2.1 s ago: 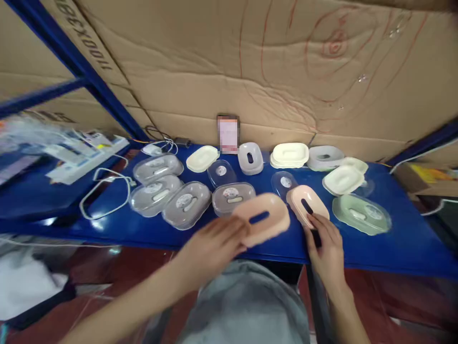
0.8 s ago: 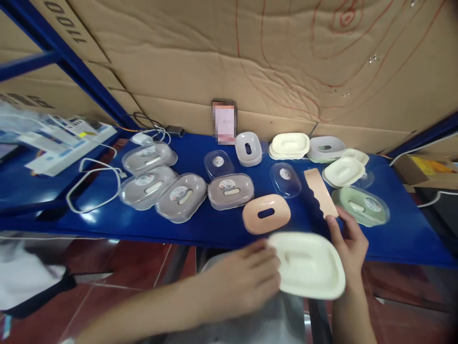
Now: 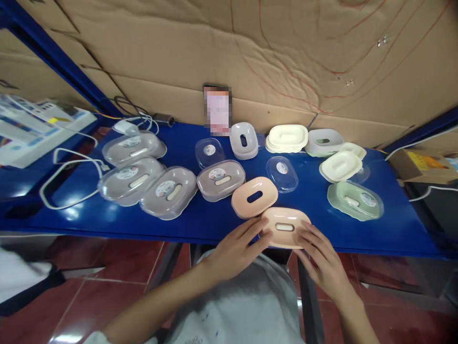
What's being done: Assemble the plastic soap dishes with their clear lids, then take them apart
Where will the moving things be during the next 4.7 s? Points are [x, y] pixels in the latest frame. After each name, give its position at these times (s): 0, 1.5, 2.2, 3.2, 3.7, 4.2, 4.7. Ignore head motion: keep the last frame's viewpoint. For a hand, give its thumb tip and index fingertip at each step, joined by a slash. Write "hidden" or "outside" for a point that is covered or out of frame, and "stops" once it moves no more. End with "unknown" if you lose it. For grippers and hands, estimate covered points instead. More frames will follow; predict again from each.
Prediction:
peach slotted soap tray: [255, 197] [255, 197] [255, 197] [255, 197] [255, 197] [255, 197] [264, 179]
peach slotted soap tray: [285, 227] [262, 227] [270, 225] [162, 127] [180, 130] [187, 132] [183, 133]
clear lid with sticker: [282, 173] [258, 225] [269, 224] [158, 122] [178, 125] [184, 127] [181, 129]
cream soap dish base: [288, 137] [288, 137] [288, 137] [288, 137] [288, 137] [291, 177] [287, 210]
left hand: [259, 242]/[272, 234] [240, 238]/[250, 218] [246, 242]/[254, 217] [173, 144]/[148, 113] [187, 135]/[168, 117] [190, 140]/[175, 117] [259, 201]/[275, 186]
right hand: [299, 252]/[294, 239] [272, 251]/[261, 237] [274, 244]/[276, 220] [265, 222]/[260, 201] [290, 168]/[283, 158] [306, 189]/[301, 186] [297, 229]/[285, 220]

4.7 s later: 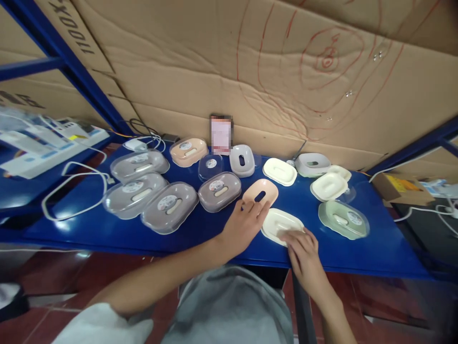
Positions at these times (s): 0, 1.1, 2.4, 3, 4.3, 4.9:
peach slotted soap tray: [260, 196] [269, 193] [259, 224] [257, 225] [257, 227] [254, 231]
cream soap dish base: [282, 227] [265, 223] hidden hidden hidden hidden
clear lid with sticker: [211, 166] [211, 166] [211, 166] [207, 167] [204, 161] [254, 227]
left hand: [255, 217]/[270, 203] [260, 203]/[261, 200] [248, 244]/[254, 239] [246, 243]/[252, 238] [244, 244]/[253, 239] [239, 245]/[242, 214]
right hand: [291, 246]/[279, 237] [275, 236]/[274, 221] [234, 177]/[218, 175] [202, 168]/[208, 164] [202, 174]/[197, 153] [256, 243]/[249, 220]

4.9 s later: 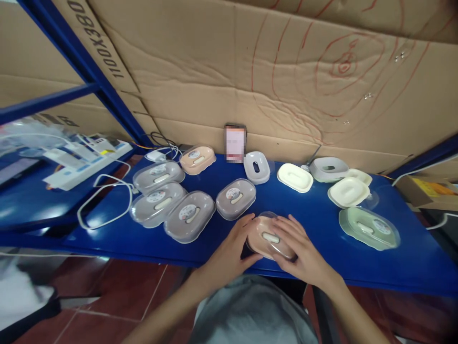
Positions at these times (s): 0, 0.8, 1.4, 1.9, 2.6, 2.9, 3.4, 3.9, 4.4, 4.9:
peach slotted soap tray: [271, 239] [268, 234] [258, 211] [252, 209] stops
clear lid with sticker: [272, 235] [269, 231] [258, 207] [253, 205] stops
cream soap dish base: [295, 178] [295, 178] [295, 176] [293, 212] [293, 216] [293, 216] [281, 238] hidden hidden hidden
gray slotted soap tray: [256, 167] [256, 167] [256, 167] [256, 167] [282, 179] [293, 191] [301, 234] [282, 246] [274, 243] [274, 242]
clear lid with sticker: hidden hidden hidden hidden [259, 165] [259, 165] [259, 165] [259, 165] [259, 165] [302, 211]
left hand: [257, 254]/[260, 222] [259, 250]/[258, 229] [254, 239]/[263, 221] [257, 248]/[268, 231] [263, 259]/[270, 245] [263, 258]/[270, 246] [263, 259]/[274, 242] [260, 261]/[274, 248] [266, 266]/[269, 254] [263, 261]/[267, 246]
right hand: [275, 252]/[268, 228] [274, 248]/[270, 227] [293, 201]/[291, 184] [301, 228]/[289, 220] [294, 195]/[287, 186] [294, 205]/[299, 198] [296, 255]/[307, 244] [299, 266]/[289, 254] [275, 179]/[269, 169] [304, 226]/[304, 212]

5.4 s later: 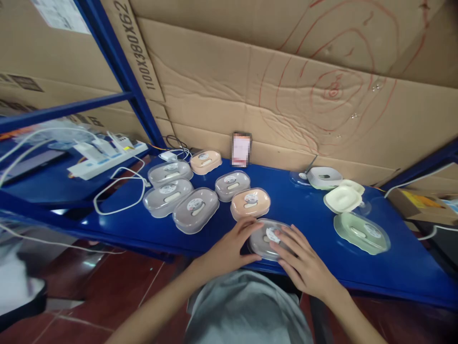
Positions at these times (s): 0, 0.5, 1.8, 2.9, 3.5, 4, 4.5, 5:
peach slotted soap tray: [250, 204] [257, 197] [267, 173] stops
clear lid with sticker: [251, 201] [257, 193] [268, 170] stops
gray slotted soap tray: [271, 241] [296, 242] [257, 193] stops
clear lid with sticker: [273, 236] [298, 238] [258, 189] stops
gray slotted soap tray: [325, 177] [325, 177] [282, 227] [263, 215] [267, 224] [264, 225] [266, 221] [264, 230]
cream soap dish base: [343, 199] [343, 199] [343, 199] [306, 211] hidden hidden hidden hidden
clear lid with sticker: [301, 178] [301, 178] [301, 178] [301, 178] [301, 178] [301, 178] [301, 178] [291, 198]
green slotted soap tray: hidden hidden [311, 183] [311, 183] [311, 183] [311, 183] [318, 185] [327, 189]
left hand: [261, 259]/[265, 224] [260, 227]/[258, 212] [267, 259]/[277, 238] [254, 240]/[261, 224] [269, 254]/[269, 236] [262, 245]/[262, 235] [252, 237]/[256, 224] [253, 244]/[253, 232]
right hand: [282, 259]/[269, 243] [301, 264]/[297, 243] [282, 248]/[275, 234] [299, 225]/[301, 223] [292, 231]/[284, 213] [291, 223]/[285, 210] [318, 196]/[322, 189] [291, 205]/[288, 190]

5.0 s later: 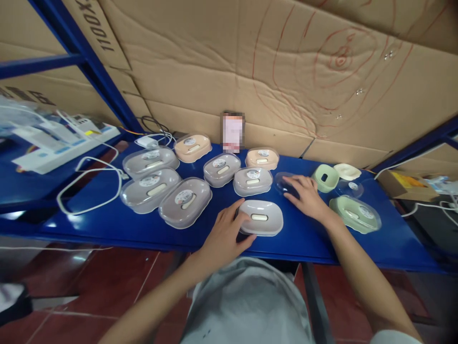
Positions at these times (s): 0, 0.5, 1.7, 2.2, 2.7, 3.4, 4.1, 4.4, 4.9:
gray slotted soap tray: [260, 218] [265, 222] [301, 181] stops
clear lid with sticker: [288, 184] [267, 218] [303, 177] stops
clear lid with sticker: [351, 188] [351, 188] [351, 188] [353, 187] [348, 184] [264, 223] [267, 227] stops
left hand: [250, 234]/[250, 222] [253, 238]/[249, 200] [252, 236]/[259, 217] [252, 237]/[259, 224] [253, 238]/[258, 225] [263, 259]/[257, 225] [258, 242]/[257, 222] stops
right hand: [287, 192]/[285, 177] [270, 238]/[271, 211] [329, 193]/[336, 187] [345, 182]/[354, 182] [335, 176]/[353, 181] [267, 246]/[265, 224] [290, 226]/[288, 215] stops

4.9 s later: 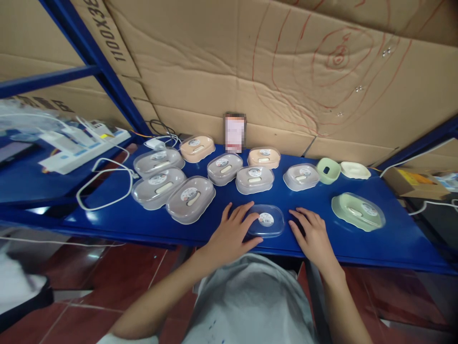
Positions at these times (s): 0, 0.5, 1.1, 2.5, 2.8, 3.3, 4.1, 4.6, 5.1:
green slotted soap tray: [328, 171] [328, 171] [328, 167] [273, 203] [273, 203] [274, 200] [272, 220] [265, 221] [260, 221]
clear lid with sticker: [266, 221] [265, 221] [267, 218] [234, 211] [233, 206] [234, 205] [236, 203] [269, 215] [264, 217]
cream soap dish base: [355, 170] [355, 170] [355, 170] [344, 168] [332, 192] [289, 231] hidden hidden hidden
left hand: [260, 238]/[258, 218] [258, 239]/[259, 219] [256, 236]/[259, 218] [231, 229]/[227, 214] [230, 224]/[226, 208] [232, 229]/[236, 214] [241, 225]/[241, 206] [261, 236]/[270, 222] [261, 244]/[261, 230]
right hand: [292, 223]/[289, 212] [292, 223]/[289, 212] [321, 180]/[322, 171] [332, 165]/[338, 170] [323, 207]/[320, 199] [292, 221]/[283, 210] [288, 238]/[276, 231] [282, 236]/[285, 214] [284, 237]/[272, 223]

